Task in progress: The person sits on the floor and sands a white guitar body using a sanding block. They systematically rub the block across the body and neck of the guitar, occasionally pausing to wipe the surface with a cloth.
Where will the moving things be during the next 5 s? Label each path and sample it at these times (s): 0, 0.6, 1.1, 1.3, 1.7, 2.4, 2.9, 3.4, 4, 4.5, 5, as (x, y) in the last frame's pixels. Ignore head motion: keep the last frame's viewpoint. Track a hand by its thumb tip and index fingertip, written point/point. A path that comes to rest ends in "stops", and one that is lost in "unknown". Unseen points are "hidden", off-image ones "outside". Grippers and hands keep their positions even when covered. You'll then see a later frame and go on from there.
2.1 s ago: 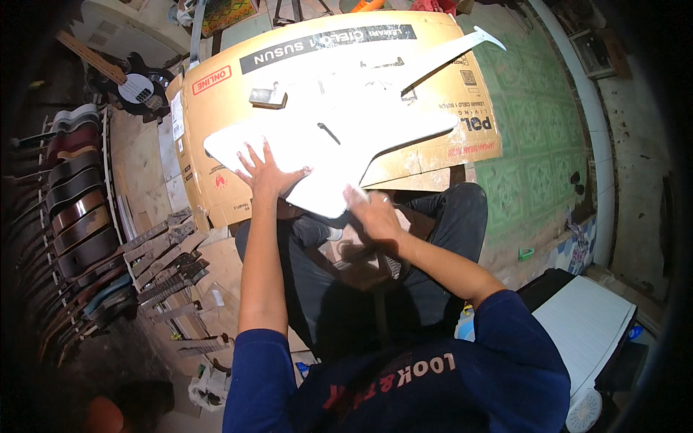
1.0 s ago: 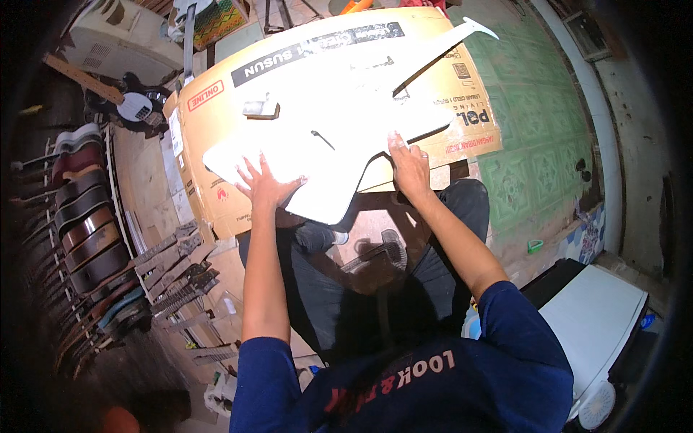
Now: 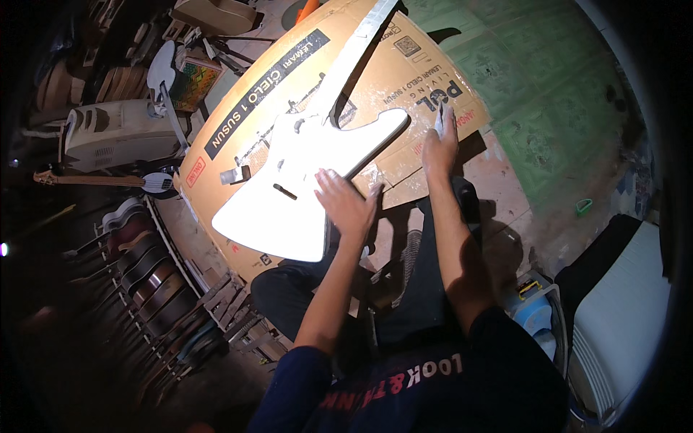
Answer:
folded piece of sandpaper: (442, 117) (432, 113) (364, 170) (335, 206) (342, 220) (344, 229) (343, 218) (342, 203) (341, 196) (342, 190) (344, 190)
left hand: (378, 184)/(329, 173) (396, 178)/(363, 153) (321, 240)/(294, 228) (297, 240)/(271, 232) (309, 230)/(261, 225) unknown
right hand: (433, 130)/(449, 108) (425, 130)/(439, 103) (372, 189)/(361, 165) (355, 220)/(338, 203) (360, 236)/(337, 223) (357, 239)/(339, 232) (360, 230)/(340, 223) (355, 213)/(340, 207) (354, 208)/(339, 205) (353, 200)/(341, 194) (354, 202)/(343, 194)

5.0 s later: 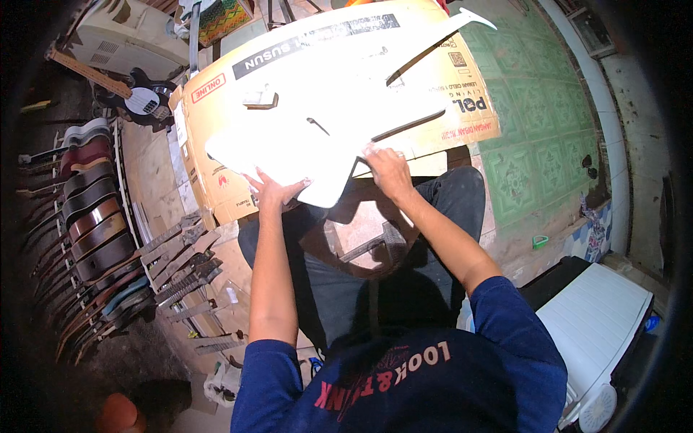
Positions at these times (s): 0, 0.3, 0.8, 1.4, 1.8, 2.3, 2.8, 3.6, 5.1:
folded piece of sandpaper: (368, 149) (379, 144) (380, 142) (383, 139) (394, 138) (402, 130) (413, 125) (471, 134) (357, 187)
left hand: (308, 183)/(254, 170) (314, 181)/(263, 168) (313, 181)/(255, 170) (312, 181)/(257, 169) (316, 181)/(265, 166) (315, 183)/(256, 167) (311, 181)/(256, 166) (330, 183)/(293, 169) (260, 175)/(245, 165)
right hand: (374, 164)/(366, 153) (383, 159)/(376, 147) (383, 158)/(377, 146) (388, 156)/(382, 138) (401, 152)/(394, 134) (406, 147)/(400, 132) (414, 137)/(411, 123) (462, 138)/(473, 124) (355, 192)/(355, 178)

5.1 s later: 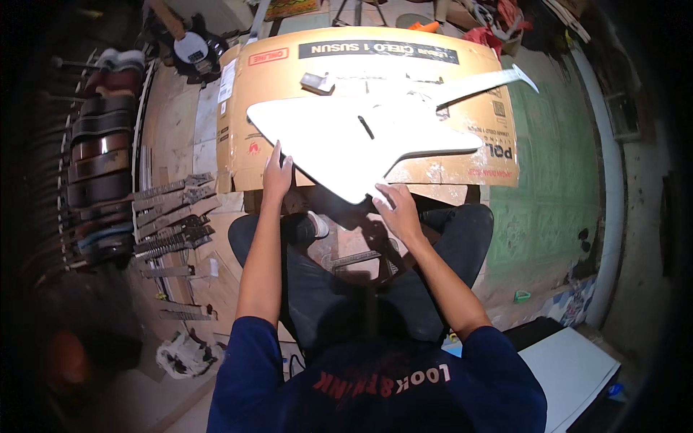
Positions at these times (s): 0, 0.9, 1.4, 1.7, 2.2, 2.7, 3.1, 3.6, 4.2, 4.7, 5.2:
white guitar: (374, 130) (376, 134) (368, 131) (366, 130) (358, 130) (355, 129) (354, 128) (355, 127) (341, 122) (344, 117) (344, 117)
folded piece of sandpaper: (379, 195) (348, 195) (340, 187) (314, 169) (313, 168) (314, 171) (298, 156) (277, 140) (275, 128) (259, 107) (258, 103)
left hand: (287, 157)/(274, 144) (278, 131)/(267, 134) (283, 135)/(263, 128) (284, 137)/(260, 125) (283, 141)/(256, 120) (273, 138)/(258, 120) (265, 141)/(261, 121) (266, 140)/(261, 126) (284, 148)/(248, 131) stops
right hand: (377, 199)/(379, 186) (347, 196)/(354, 186) (335, 188)/(342, 178) (316, 172)/(323, 163) (312, 170)/(318, 160) (311, 172)/(317, 162) (299, 159)/(304, 147) (278, 142)/(283, 132) (272, 131)/(277, 119) (263, 113)/(268, 102) (260, 109)/(265, 99)

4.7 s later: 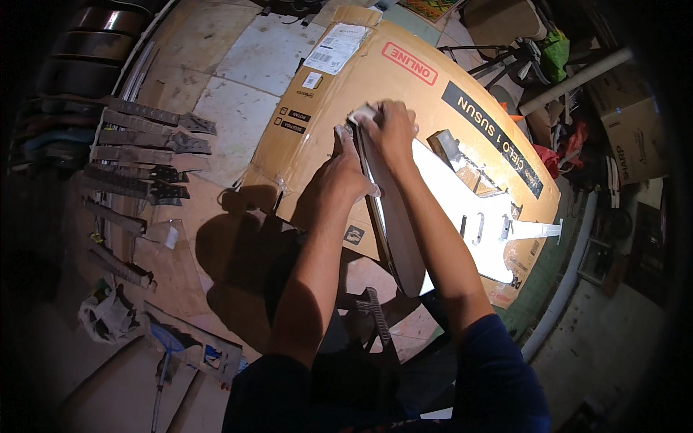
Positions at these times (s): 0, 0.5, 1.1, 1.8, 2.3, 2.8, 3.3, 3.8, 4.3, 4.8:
white guitar: (466, 224) (465, 223) (461, 229) (459, 230) (461, 232) (473, 240) stops
folded piece of sandpaper: (363, 114) (363, 106) (373, 157) (395, 260) (403, 287) (438, 310) (445, 299) (443, 297) (442, 304) (444, 304)
left hand: (374, 196)/(333, 130) (372, 194)/(333, 129) (350, 165)/(333, 126) (359, 156)/(346, 121) (357, 140)/(343, 113) (415, 222)/(398, 187) (413, 265)/(404, 228) (379, 187)/(352, 152) (359, 116)/(329, 93) (475, 227)/(465, 186)
right hand: (363, 126)/(377, 116) (362, 116)/(375, 108) (367, 165)/(379, 156) (388, 259)/(398, 253) (405, 289)/(408, 283) (437, 313)/(444, 313) (441, 303)/(447, 300) (443, 299)/(447, 294) (439, 306)/(445, 300) (441, 306)/(449, 300)

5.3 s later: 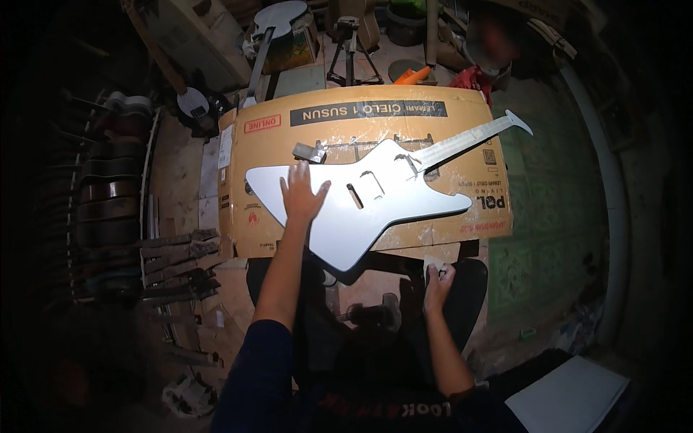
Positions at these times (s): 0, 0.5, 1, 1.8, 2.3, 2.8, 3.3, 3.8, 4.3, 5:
white guitar: (363, 195) (363, 207) (359, 214) hidden hidden (359, 213) (358, 213) (357, 213) (342, 218) (343, 214)
folded piece of sandpaper: (433, 267) (423, 233) (383, 160) (380, 166) (372, 173) (388, 152) (373, 169) (381, 166) (353, 185) (328, 190)
left hand: (331, 184)/(306, 164) (333, 203)/(303, 183) (306, 211)/(284, 193) unknown
right hand: (426, 267)/(442, 263) (417, 244)/(430, 224) (387, 173)/(380, 160) (385, 183)/(377, 168) (385, 188)/(375, 171) (394, 172)/(386, 156) (385, 182)/(376, 165) (379, 188)/(376, 169) (355, 203)/(353, 183) (332, 209)/(326, 188)

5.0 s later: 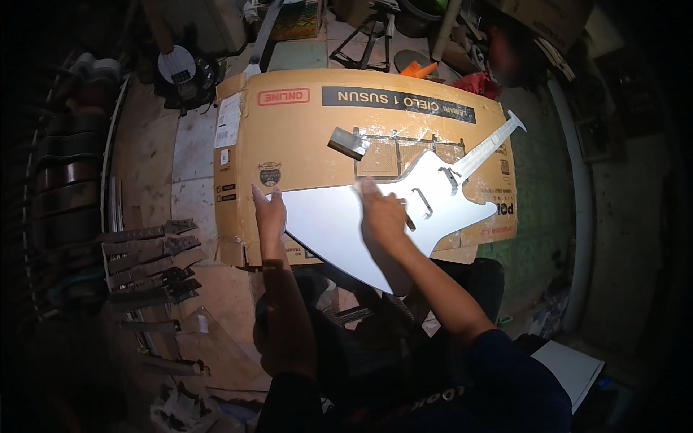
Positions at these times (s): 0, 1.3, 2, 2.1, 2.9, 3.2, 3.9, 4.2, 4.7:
folded piece of sandpaper: (365, 185) (287, 191) (269, 201) (272, 196) (330, 188) (371, 188) (412, 170) (424, 155) (437, 164)
left hand: (276, 186)/(254, 185) (227, 191)/(246, 191) (218, 204)/(237, 197) (217, 202)/(238, 196) (263, 170)/(259, 180) (313, 195)/(280, 184) (317, 209)/(278, 186) unknown
right hand: (369, 206)/(363, 182) (298, 210)/(290, 187) (284, 217)/(270, 199) (286, 211)/(275, 194) (339, 211)/(332, 187) (381, 210)/(372, 186) (422, 191)/(416, 164) (429, 178)/(429, 156) (426, 175)/(439, 165)

